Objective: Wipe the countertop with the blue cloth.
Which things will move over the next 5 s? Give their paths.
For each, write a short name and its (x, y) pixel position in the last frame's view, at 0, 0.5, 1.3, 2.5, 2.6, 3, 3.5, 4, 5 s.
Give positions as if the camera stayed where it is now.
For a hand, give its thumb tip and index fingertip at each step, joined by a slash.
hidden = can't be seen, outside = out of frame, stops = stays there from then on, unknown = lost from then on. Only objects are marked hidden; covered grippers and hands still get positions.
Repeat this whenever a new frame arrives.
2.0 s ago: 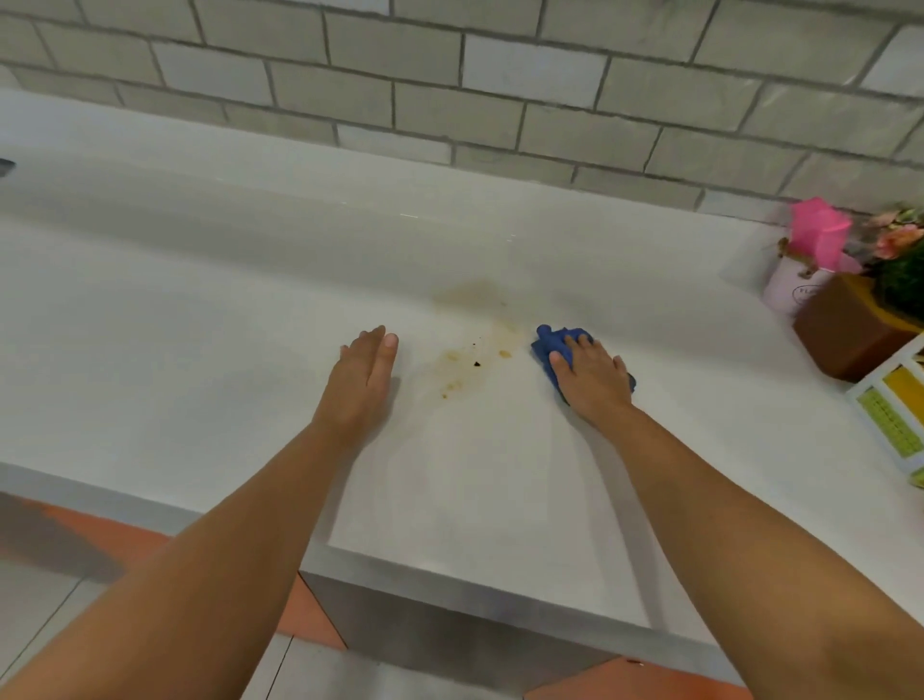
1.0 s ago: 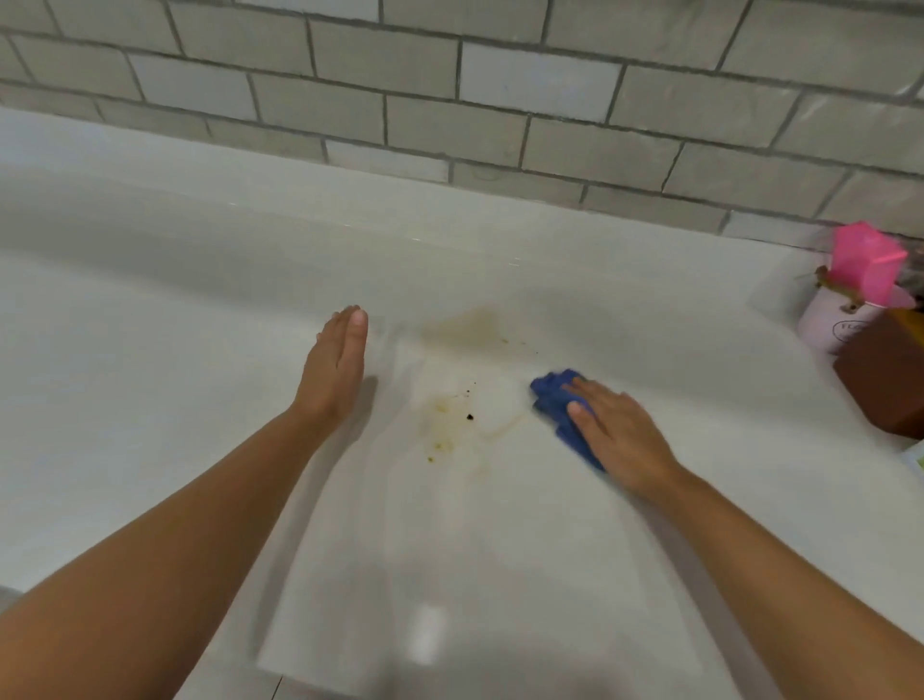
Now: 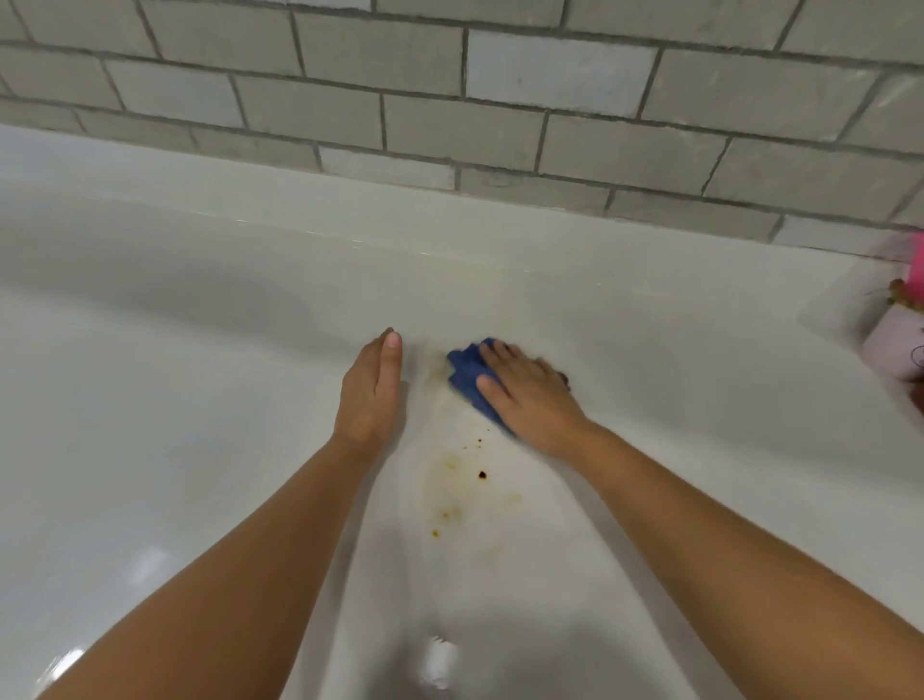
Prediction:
blue cloth: (488, 378) (503, 320) (473, 397) (500, 484) (495, 524) (405, 502) (416, 553) (416, 584) (350, 443)
left hand: (389, 336)/(392, 327) (386, 332)/(389, 323) (376, 333)/(385, 322) (366, 329)/(399, 330) (349, 341)/(367, 326) (197, 482)/(238, 433) (174, 534)/(220, 465) (196, 522)/(228, 467) (123, 523)/(175, 463)
right hand: (482, 372)/(487, 340) (489, 313)/(498, 294) (464, 411)/(456, 377) (496, 505)/(492, 444) (496, 528)/(488, 467) (401, 492)/(409, 444) (405, 564)/(418, 498) (412, 598)/(428, 509) (330, 447)/(353, 412)

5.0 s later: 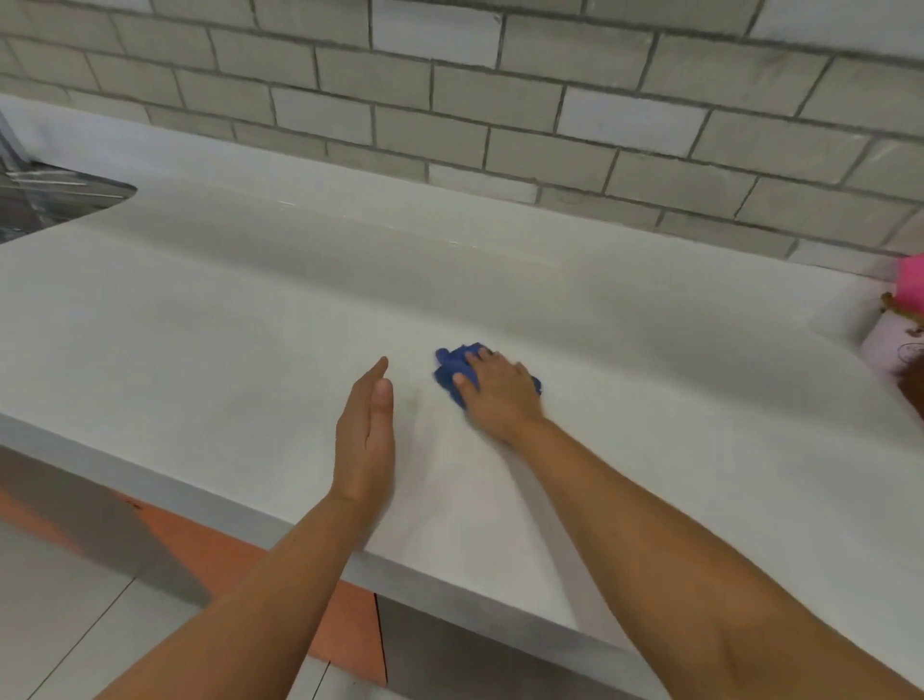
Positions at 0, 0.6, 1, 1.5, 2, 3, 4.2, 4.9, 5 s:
blue cloth: (471, 374) (725, 550) (565, 563) (685, 485) (844, 443) (623, 318) (748, 325) (478, 604) (548, 577)
left hand: (385, 372)/(386, 355) (357, 417)/(377, 385) (426, 439)/(446, 402) (549, 411)/(553, 383) (562, 343)/(561, 326) (598, 305)/(571, 299) (592, 304)/(569, 299) (553, 306)/(544, 280) (538, 334)/(531, 308)
right hand: (462, 372)/(470, 354) (681, 534)/(725, 516) (578, 583)/(567, 510) (672, 480)/(692, 463) (846, 431)/(857, 433) (608, 321)/(625, 312) (738, 327)/(737, 327) (480, 616)/(459, 576) (551, 581)/(529, 539)

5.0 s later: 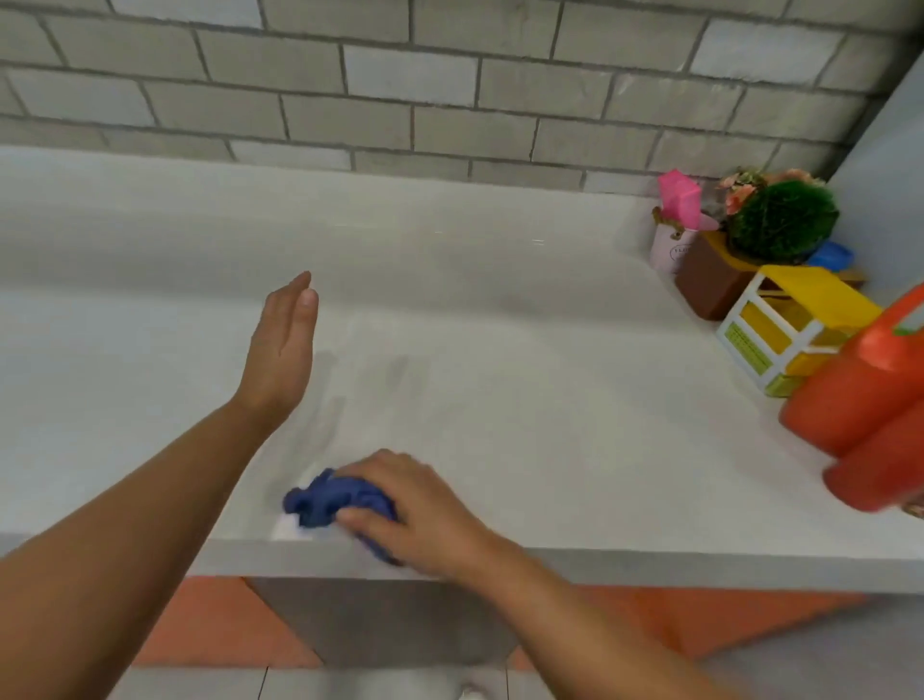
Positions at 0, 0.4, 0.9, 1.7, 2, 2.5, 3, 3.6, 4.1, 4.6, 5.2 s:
blue cloth: (344, 505) (684, 423) (443, 481) (292, 468) (499, 387) (410, 315) (282, 297) (490, 245) (242, 227) (396, 266) (53, 380)
left hand: (304, 292)/(308, 269) (315, 402)/(326, 372) (300, 401)/(318, 374) (176, 404)/(198, 375) (123, 390)/(157, 368) (166, 289)/(182, 285) (209, 242)/(209, 241) (205, 240)/(208, 242) (119, 238)/(152, 234) (95, 237)/(120, 234) outside/(12, 257)
right hand: (339, 507)/(329, 479) (676, 418)/(691, 413) (435, 482)/(422, 451) (276, 480)/(289, 444) (467, 382)/(495, 372) (390, 325)/(402, 325) (261, 310)/(280, 325) (470, 241)/(495, 245) (218, 228)/(234, 226) (392, 257)/(405, 258) (28, 381)/(47, 389)

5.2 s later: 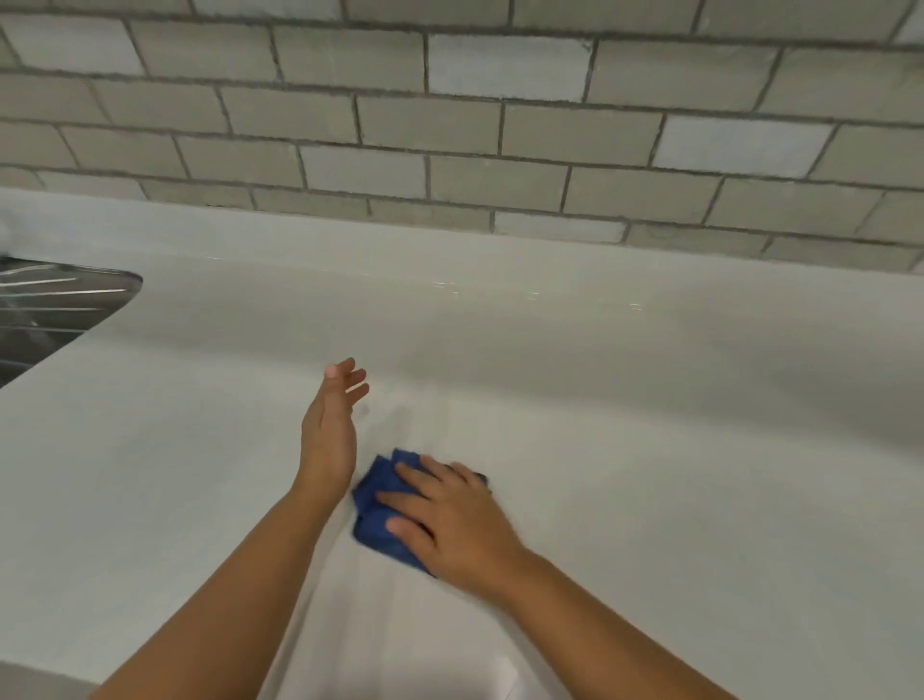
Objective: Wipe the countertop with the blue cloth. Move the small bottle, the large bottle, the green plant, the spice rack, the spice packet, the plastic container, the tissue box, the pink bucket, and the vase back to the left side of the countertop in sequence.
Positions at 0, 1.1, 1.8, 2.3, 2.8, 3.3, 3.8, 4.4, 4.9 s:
blue cloth: (401, 507) (380, 569) outside (423, 671) (30, 556) outside (335, 564) (567, 614) (568, 607)
left hand: (326, 366)/(354, 357) (348, 515)/(374, 511) outside/(775, 605) (478, 677)/(449, 580) (43, 538)/(25, 527) outside (376, 556)/(366, 502) (641, 625)/(606, 556) outside
right hand: (392, 513)/(385, 512) (364, 589)/(374, 556) outside/(868, 645) (609, 662)/(587, 606) (340, 592)/(349, 546) (303, 562)/(319, 518) (501, 583)/(524, 539) (812, 663)/(808, 610) outside

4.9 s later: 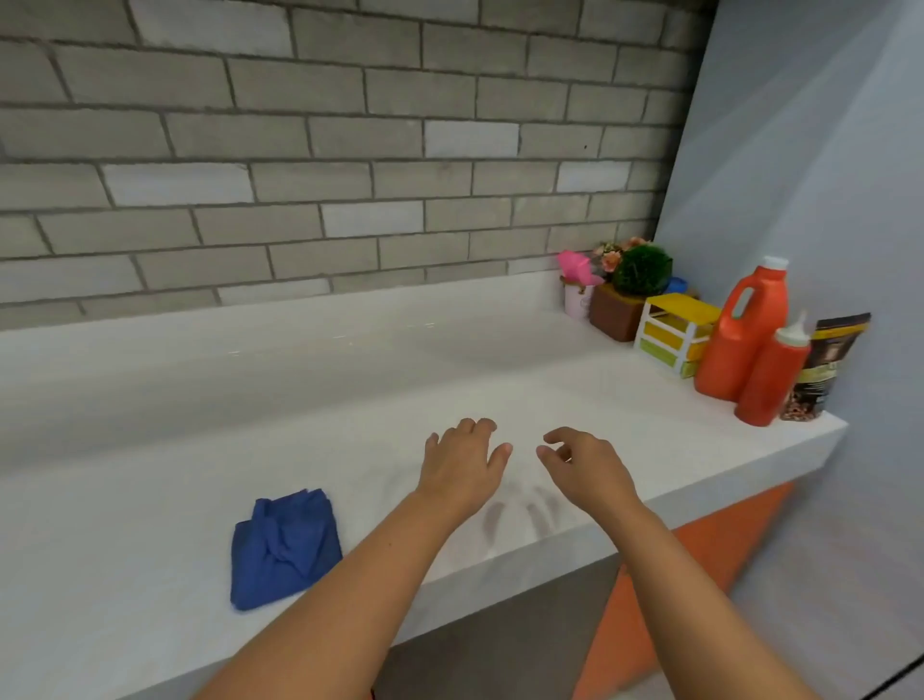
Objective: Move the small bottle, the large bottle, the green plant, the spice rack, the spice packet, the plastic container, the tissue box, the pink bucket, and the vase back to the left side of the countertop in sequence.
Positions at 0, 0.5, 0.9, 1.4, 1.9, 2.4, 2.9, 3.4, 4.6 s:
small red squeeze bottle with white nozzle: (774, 375) (774, 375) (774, 375) (774, 375) (760, 389) (685, 371) (509, 366) (332, 394) (145, 358)
left hand: (506, 439)/(493, 420) (647, 414)/(635, 402) (680, 370)/(673, 363) (748, 355)/(745, 358) (767, 355)/(769, 353) (691, 343)/(692, 343) (500, 344)/(504, 343) (299, 372)/(308, 368) (99, 343)/(112, 341)
right hand: (541, 441)/(544, 431) (674, 422)/(674, 418) (741, 389)/(745, 385) (768, 375)/(815, 365) (772, 376)/(795, 357) (704, 361)/(717, 335) (515, 359)/(528, 329) (318, 386)/(338, 352) (126, 352)/(145, 321)

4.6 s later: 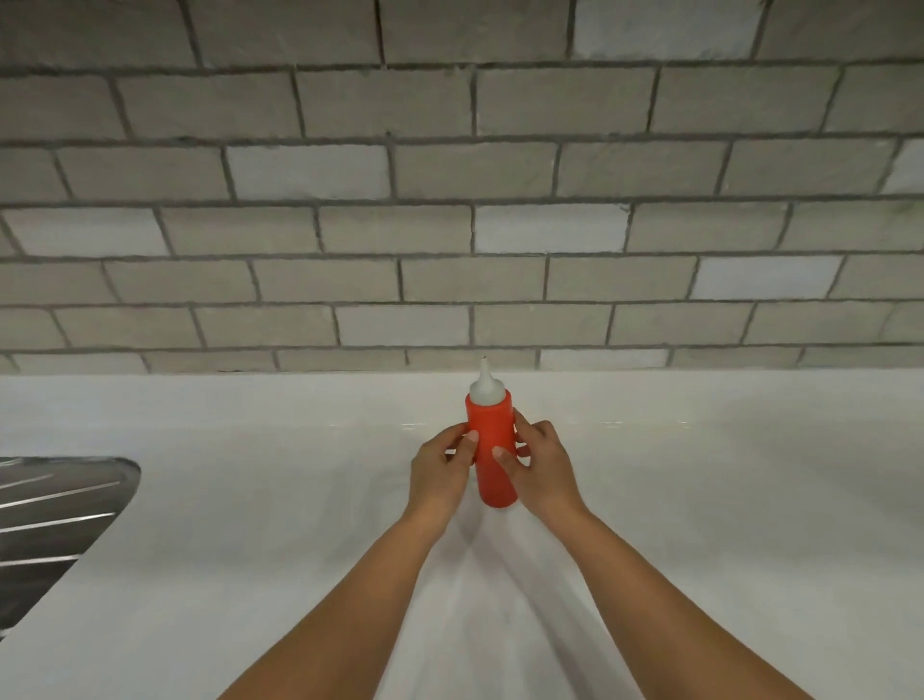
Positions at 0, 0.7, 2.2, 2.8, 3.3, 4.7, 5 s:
small red squeeze bottle with white nozzle: (492, 443) (453, 406) (413, 397) (413, 397) hidden hidden hidden
left hand: (472, 430)/(475, 423) (432, 384)/(451, 396) (445, 371)/(449, 378) (780, 426)/(788, 444) outside outside outside
right hand: (496, 444)/(509, 402) (461, 404)/(462, 390) (497, 417)/(490, 404) (860, 494)/(841, 498) outside outside outside

